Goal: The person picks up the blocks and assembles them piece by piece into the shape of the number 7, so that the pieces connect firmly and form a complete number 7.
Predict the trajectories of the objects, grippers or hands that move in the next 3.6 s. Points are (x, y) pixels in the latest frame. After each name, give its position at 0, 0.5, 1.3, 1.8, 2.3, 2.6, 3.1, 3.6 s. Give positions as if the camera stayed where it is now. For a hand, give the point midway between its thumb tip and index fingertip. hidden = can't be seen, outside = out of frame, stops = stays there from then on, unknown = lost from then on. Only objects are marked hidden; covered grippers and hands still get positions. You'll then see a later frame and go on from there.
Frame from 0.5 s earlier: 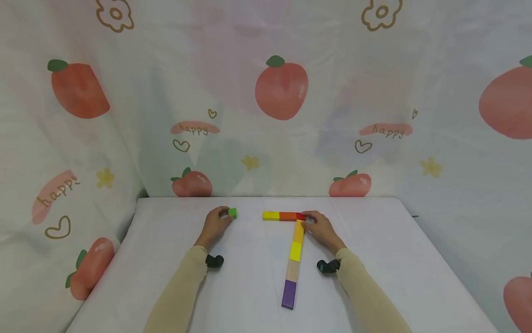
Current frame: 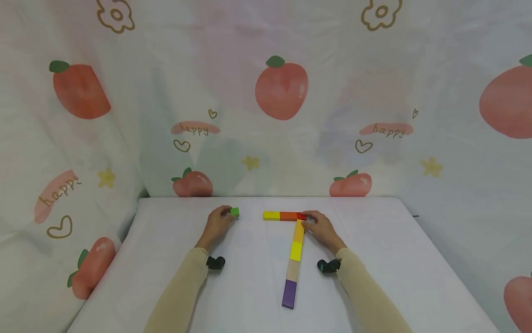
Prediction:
small green cube block: (235, 212) (239, 212) (250, 213) (255, 213) (257, 213) stops
left hand: (243, 211) (247, 212) (258, 213) (264, 213) stops

